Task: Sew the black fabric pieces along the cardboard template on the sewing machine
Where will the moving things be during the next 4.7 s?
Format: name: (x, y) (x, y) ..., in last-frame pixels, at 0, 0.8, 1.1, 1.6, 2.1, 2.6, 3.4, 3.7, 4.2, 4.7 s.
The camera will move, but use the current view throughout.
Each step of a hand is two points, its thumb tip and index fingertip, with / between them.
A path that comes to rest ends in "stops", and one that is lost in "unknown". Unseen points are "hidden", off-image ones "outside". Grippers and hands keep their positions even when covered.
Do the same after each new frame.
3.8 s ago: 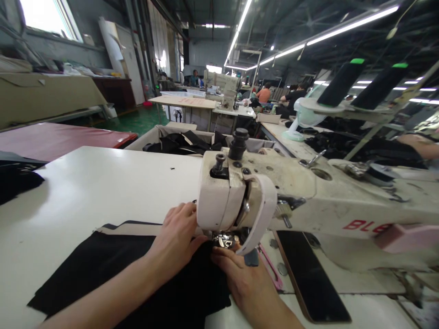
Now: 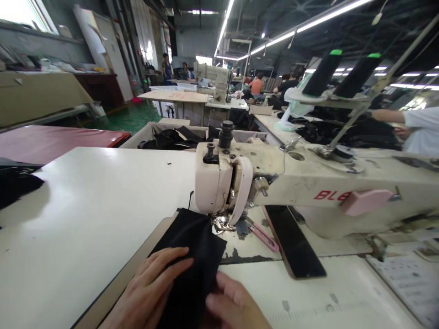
black fabric piece with beige panel: (168, 279) (166, 270) (166, 267) (166, 262) (171, 275) (177, 277) (181, 244) (181, 240) (179, 240) (180, 243)
left hand: (162, 292)/(188, 270) (190, 306)/(219, 254) (186, 312)/(219, 253) (207, 263)/(220, 251) (209, 235)/(209, 237) (203, 228)/(207, 228) (187, 272)/(204, 272) (200, 307)/(204, 268) (184, 282)/(196, 255) (198, 250)/(207, 249)
right hand: (204, 300)/(193, 276) (212, 259)/(209, 247) (216, 247)/(219, 258) (215, 245)/(216, 255) (210, 259)/(217, 234) (215, 259)/(207, 245) (214, 271)/(208, 260) (221, 257)/(219, 244) (210, 256)/(211, 247) (205, 274)/(203, 268)

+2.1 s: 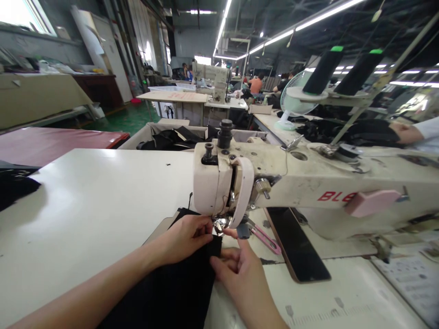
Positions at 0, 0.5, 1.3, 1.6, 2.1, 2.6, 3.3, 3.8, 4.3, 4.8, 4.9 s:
black fabric piece with beige panel: (170, 281) (176, 283) (180, 248) (179, 244) (178, 244) (178, 248) (181, 247) (180, 247) (180, 233) (179, 210) (178, 209)
left hand: (209, 238)/(209, 240) (202, 230)/(207, 231) (186, 278)/(204, 277) (200, 315)/(204, 273) (184, 289)/(196, 260) (197, 255)/(207, 254) (209, 303)/(219, 291) (207, 298)/(215, 302) (190, 285)/(206, 280) (193, 249)/(211, 243) (193, 243)/(211, 238)
right hand: (210, 264)/(218, 237) (215, 263)/(207, 249) (214, 276)/(209, 265) (221, 262)/(220, 247) (210, 261)/(211, 250) (205, 281)/(203, 274) (212, 291)/(205, 294) (226, 294)/(214, 285) (221, 289)/(206, 282) (225, 265)/(209, 246) (225, 267)/(209, 245)

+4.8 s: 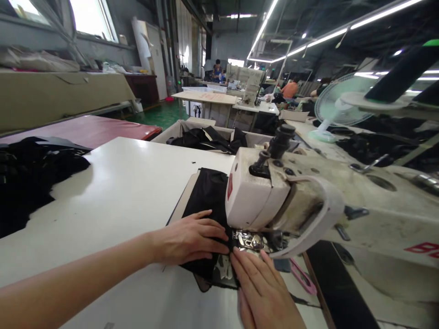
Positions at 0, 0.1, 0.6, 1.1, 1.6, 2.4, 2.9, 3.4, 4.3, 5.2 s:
black fabric piece with beige panel: (202, 212) (202, 210) (195, 214) (174, 258) (174, 254) (171, 251) stops
left hand: (213, 259)/(233, 257) (214, 252)/(234, 252) (209, 237)/(213, 237) outside/(234, 284) outside/(243, 301) outside/(238, 280) (196, 319)/(237, 276) (220, 306)/(236, 256) (196, 308)/(231, 270) (204, 314)/(258, 293)
right hand: (245, 287)/(230, 259) (244, 288)/(230, 259) (255, 316)/(247, 271) outside/(244, 288) (249, 281)/(234, 270) (247, 265)/(252, 287) (245, 280)/(239, 278) (247, 268)/(236, 258) (248, 269)/(245, 284) (248, 265)/(249, 283)

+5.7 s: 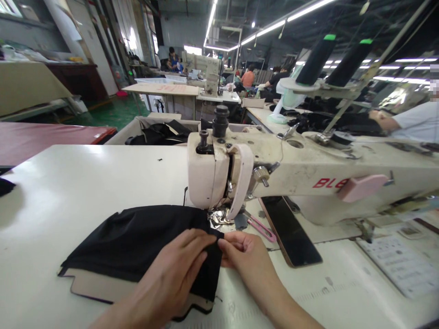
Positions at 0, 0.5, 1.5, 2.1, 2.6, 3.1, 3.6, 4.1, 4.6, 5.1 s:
black fabric piece with beige panel: (144, 247) (146, 244) (142, 242) (140, 237) (130, 245) (137, 225) (137, 224) (141, 223) stops
left hand: (203, 256)/(220, 240) (210, 231)/(210, 236) (204, 223)/(207, 226) (198, 261)/(208, 247) (200, 255)/(215, 243) (208, 233)/(216, 230) (209, 228)/(212, 235) (208, 227)/(211, 235) stops
right hand: (217, 241)/(220, 252) (213, 251)/(217, 228) (221, 255)/(206, 233) (225, 254)/(212, 239) (229, 284)/(207, 259) (226, 264)/(209, 236) (226, 265)/(210, 236) (227, 265)/(210, 235) (227, 261)/(211, 233) (230, 256)/(215, 232)

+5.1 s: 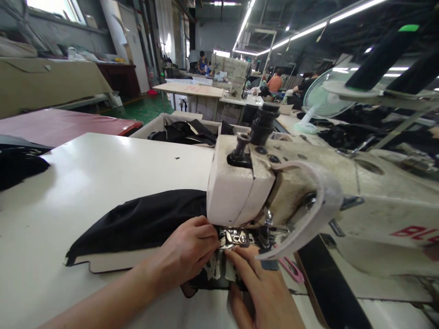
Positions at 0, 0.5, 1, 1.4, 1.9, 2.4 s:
left hand: (219, 245)/(219, 255) (220, 243)/(220, 253) (219, 231)/(216, 244) (218, 231)/(220, 238) (214, 231)/(216, 238) (202, 198)/(209, 203)

